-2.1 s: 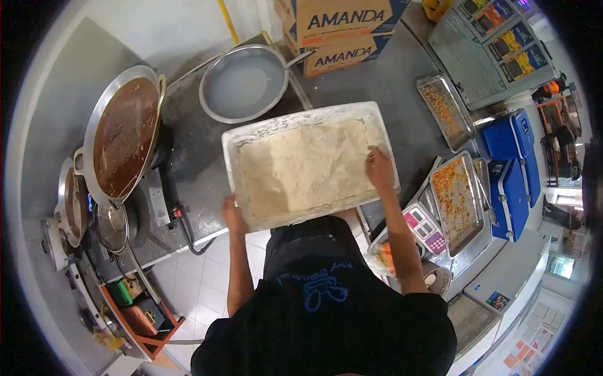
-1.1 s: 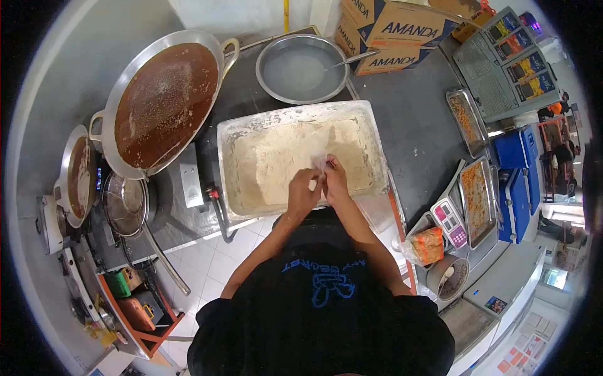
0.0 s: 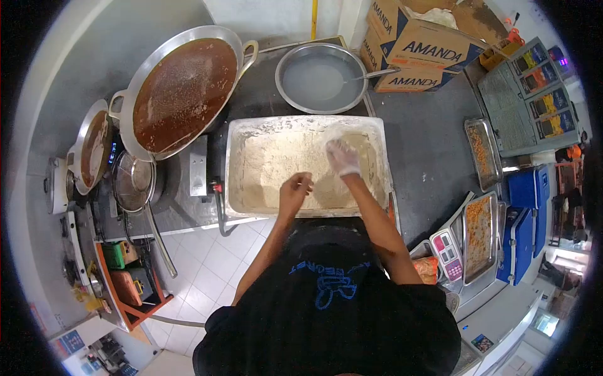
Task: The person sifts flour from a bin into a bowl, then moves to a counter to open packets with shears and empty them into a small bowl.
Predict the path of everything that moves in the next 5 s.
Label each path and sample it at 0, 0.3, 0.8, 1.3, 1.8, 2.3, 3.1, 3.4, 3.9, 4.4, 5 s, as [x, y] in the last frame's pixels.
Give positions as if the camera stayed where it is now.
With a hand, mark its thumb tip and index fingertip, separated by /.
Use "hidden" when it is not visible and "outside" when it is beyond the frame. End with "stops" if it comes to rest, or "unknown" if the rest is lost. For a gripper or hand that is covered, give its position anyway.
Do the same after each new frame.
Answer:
round wire sieve with handle: hidden hidden hidden hidden hidden hidden [317, 193] [317, 193] [320, 200] [290, 190] [336, 273]
left hand: [309, 178]/[311, 176] [303, 167]/[305, 165] [292, 162]/[289, 164] [282, 151]/[296, 149] [279, 151]/[302, 150] [270, 152]/[298, 145] [312, 250]/[312, 259] [300, 223]/[294, 227] [302, 216]/[300, 217] [273, 210]/[270, 212] [296, 284]/[293, 284]
right hand: [327, 155]/[330, 147] [320, 181]/[321, 168] [323, 166]/[329, 162] [313, 172]/[316, 169] [304, 188]/[305, 182] [286, 191]/[285, 182] [320, 272]/[322, 273] [316, 296]/[316, 297] [314, 215]/[316, 209] [313, 189]/[320, 186] [348, 284]/[350, 276]

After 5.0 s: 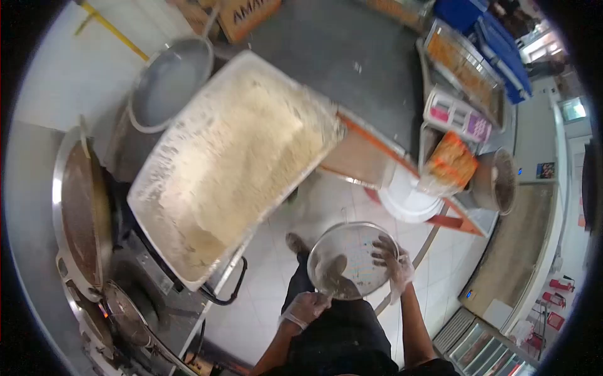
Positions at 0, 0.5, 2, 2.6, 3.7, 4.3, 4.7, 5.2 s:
round wire sieve with handle: [352, 260] [147, 222] [122, 207] [141, 212] [134, 216] [126, 244] [132, 243] [129, 233]
left hand: [330, 299]/[328, 300] [177, 272]/[177, 270] [173, 253]/[190, 269] [198, 250]/[211, 270] [209, 258]/[206, 259] [185, 258]/[206, 264] [191, 257]/[209, 256] [197, 255]/[210, 257]
right hand: [385, 251]/[380, 237] [248, 152]/[258, 140] [277, 134]/[273, 120] [261, 158]/[268, 152] [221, 179]/[210, 168] [200, 200]/[193, 196] [232, 219]/[229, 215] [239, 222]/[242, 215]

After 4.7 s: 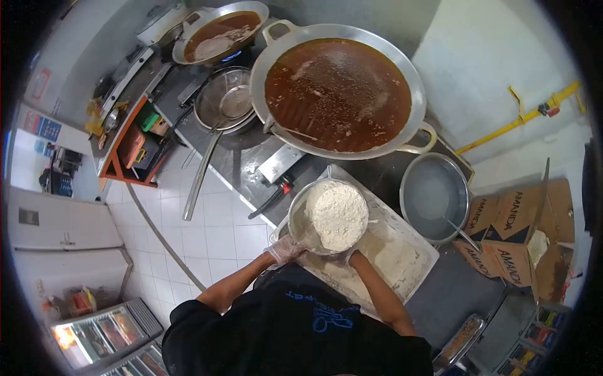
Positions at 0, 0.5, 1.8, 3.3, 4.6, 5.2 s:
round wire sieve with handle: [328, 217] [328, 217] [342, 240] [376, 256] [375, 261] [365, 259]
left hand: [308, 243]/[306, 251] [310, 248]/[306, 251] [314, 249]/[303, 253] [350, 246]/[333, 242] stops
right hand: [326, 252]/[328, 243] [327, 267]/[329, 261] [370, 233]/[372, 229] [401, 263]/[403, 265] [399, 264]/[400, 265] [396, 265]/[400, 268]

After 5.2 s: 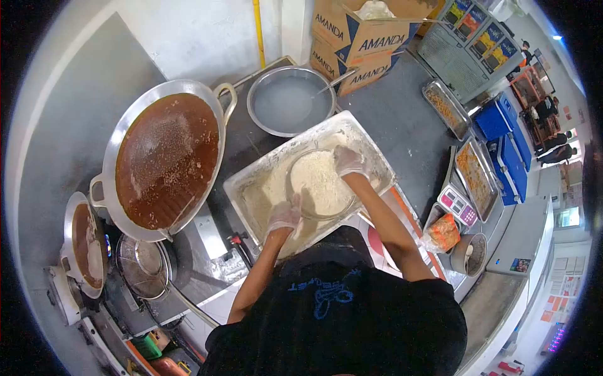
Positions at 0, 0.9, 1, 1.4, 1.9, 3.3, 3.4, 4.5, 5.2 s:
round wire sieve with handle: [321, 184] [324, 179] [321, 184] [327, 184] [327, 187] [323, 179] [318, 186] [325, 180] [330, 176]
left hand: [303, 194]/[295, 210] [301, 196]/[289, 210] [301, 196]/[288, 209] [301, 203]/[292, 214] [301, 207]/[294, 214] [301, 213]/[285, 226] [296, 212]/[281, 222] [298, 210]/[289, 221] [305, 211]/[295, 223]
right hand: [339, 155]/[344, 152] [333, 154]/[337, 158] [331, 151]/[337, 152] [340, 160]/[339, 164] [343, 158]/[347, 159] [335, 156]/[332, 160] [329, 154]/[333, 154] [339, 148]/[343, 144] [338, 153]/[339, 152]

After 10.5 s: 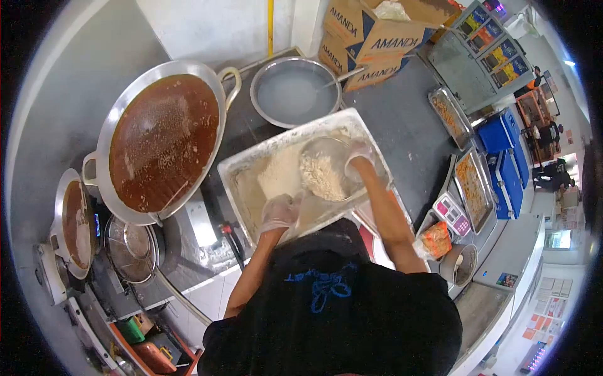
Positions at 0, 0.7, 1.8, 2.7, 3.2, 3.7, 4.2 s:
round wire sieve with handle: [331, 169] [320, 175] [319, 180] [333, 172] [325, 177] [319, 180] [323, 173]

